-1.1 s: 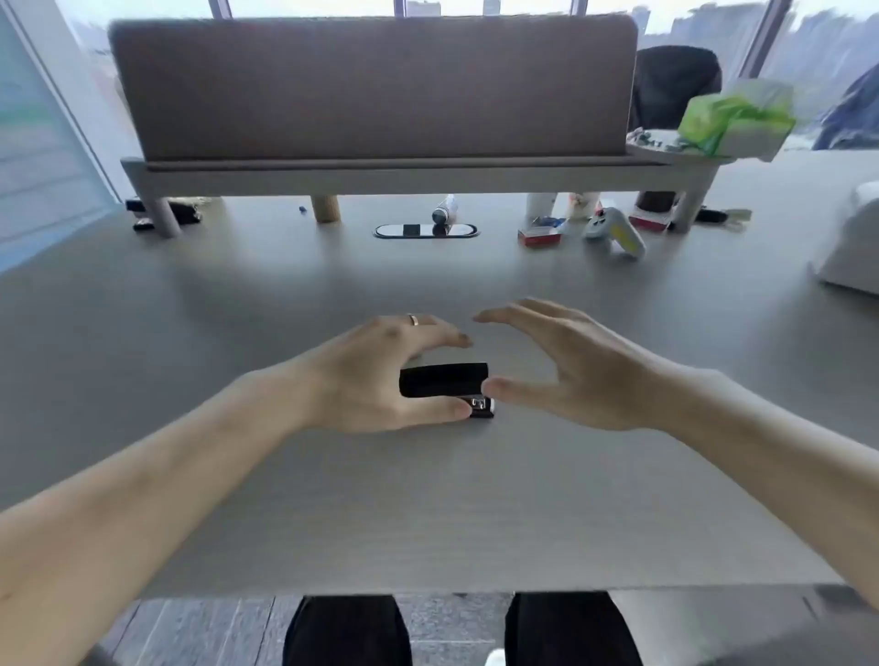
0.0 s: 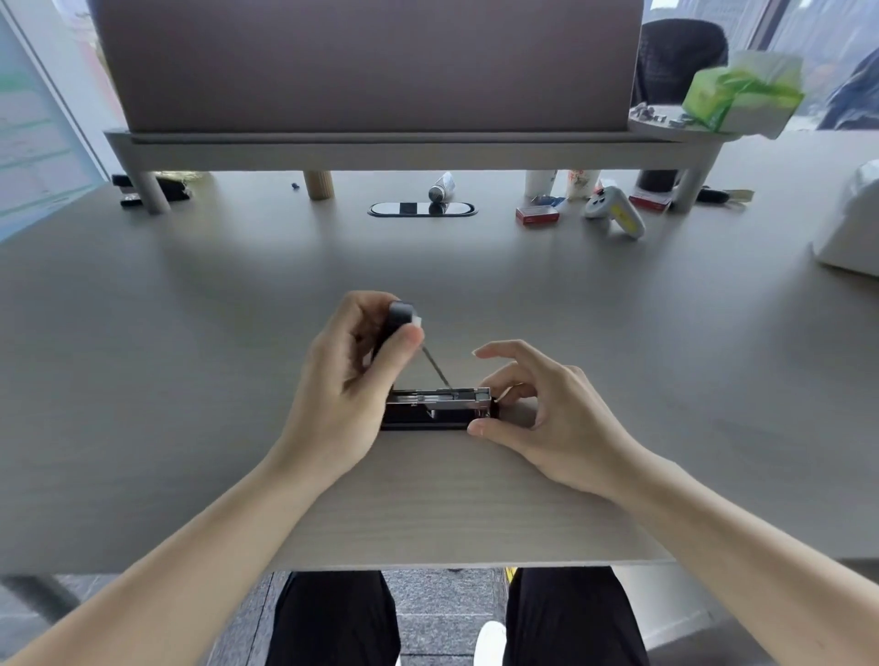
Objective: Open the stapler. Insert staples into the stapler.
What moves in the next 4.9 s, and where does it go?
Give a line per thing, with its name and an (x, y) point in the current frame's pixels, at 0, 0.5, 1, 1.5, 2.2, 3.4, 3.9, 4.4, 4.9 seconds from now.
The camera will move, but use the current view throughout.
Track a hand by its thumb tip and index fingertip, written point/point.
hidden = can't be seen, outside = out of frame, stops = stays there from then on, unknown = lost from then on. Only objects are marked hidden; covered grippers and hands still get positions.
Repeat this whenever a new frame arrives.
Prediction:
black stapler: (433, 405) (404, 408) (401, 409) (400, 410) (409, 409) (409, 409) (409, 409) (409, 409) (424, 414)
small silver strip of staples: hidden (396, 339) (396, 339) (396, 339) (408, 326) (437, 329) (446, 339) (446, 352) (449, 381)
left hand: (414, 330)/(409, 325) (302, 375)/(300, 363) (359, 416)/(369, 390) (365, 422)/(369, 384) (406, 327)/(405, 321) (429, 303)/(430, 345) (439, 330)/(435, 336) (432, 359)/(430, 354) (436, 388)/(437, 382)
right hand: (468, 427)/(474, 358) (468, 427)/(471, 359) (469, 429)/(471, 361) (468, 430)/(468, 363) (473, 354)/(472, 344) (454, 325)/(451, 330) (456, 334)/(462, 339) (479, 370)/(491, 364) (480, 406)/(477, 400)

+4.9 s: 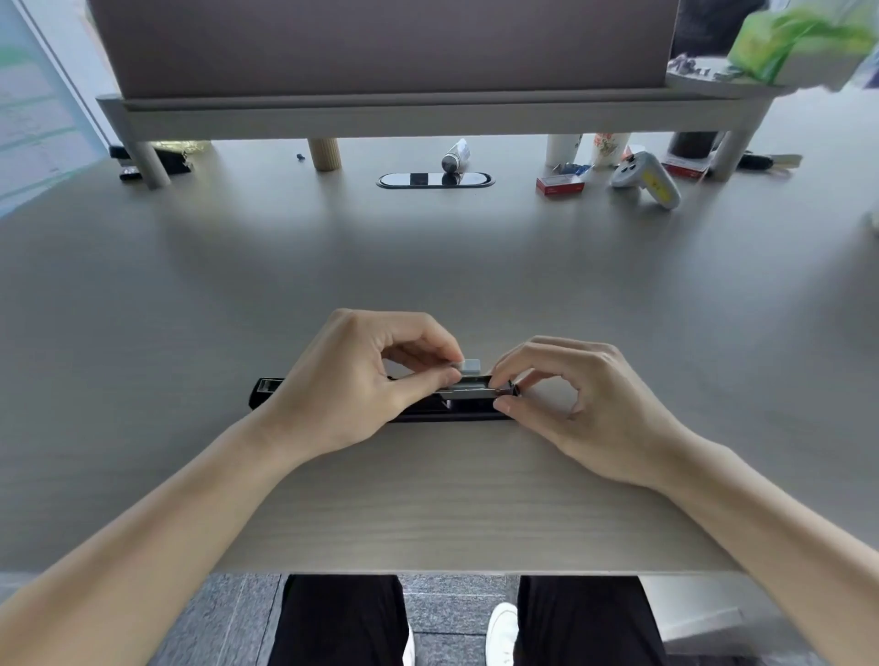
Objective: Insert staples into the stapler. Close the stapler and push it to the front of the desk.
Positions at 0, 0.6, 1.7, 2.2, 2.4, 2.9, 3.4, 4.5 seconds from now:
black stapler: (439, 404) (441, 404) (449, 399) (452, 399) (441, 397) (425, 392) (459, 379) (491, 389)
left hand: (452, 375)/(454, 369) (454, 385)/(460, 376) (440, 402)/(437, 389) (451, 406)/(453, 387) (408, 419)/(411, 359) (358, 386)/(377, 343) (475, 397)/(476, 366) (516, 319)/(454, 381)
right hand: (501, 395)/(498, 388) (511, 392)/(510, 389) (509, 393)/(513, 390) (510, 392)/(503, 386) (508, 392)/(501, 375) (503, 396)/(505, 333) (503, 396)/(511, 324) (498, 417)/(508, 312)

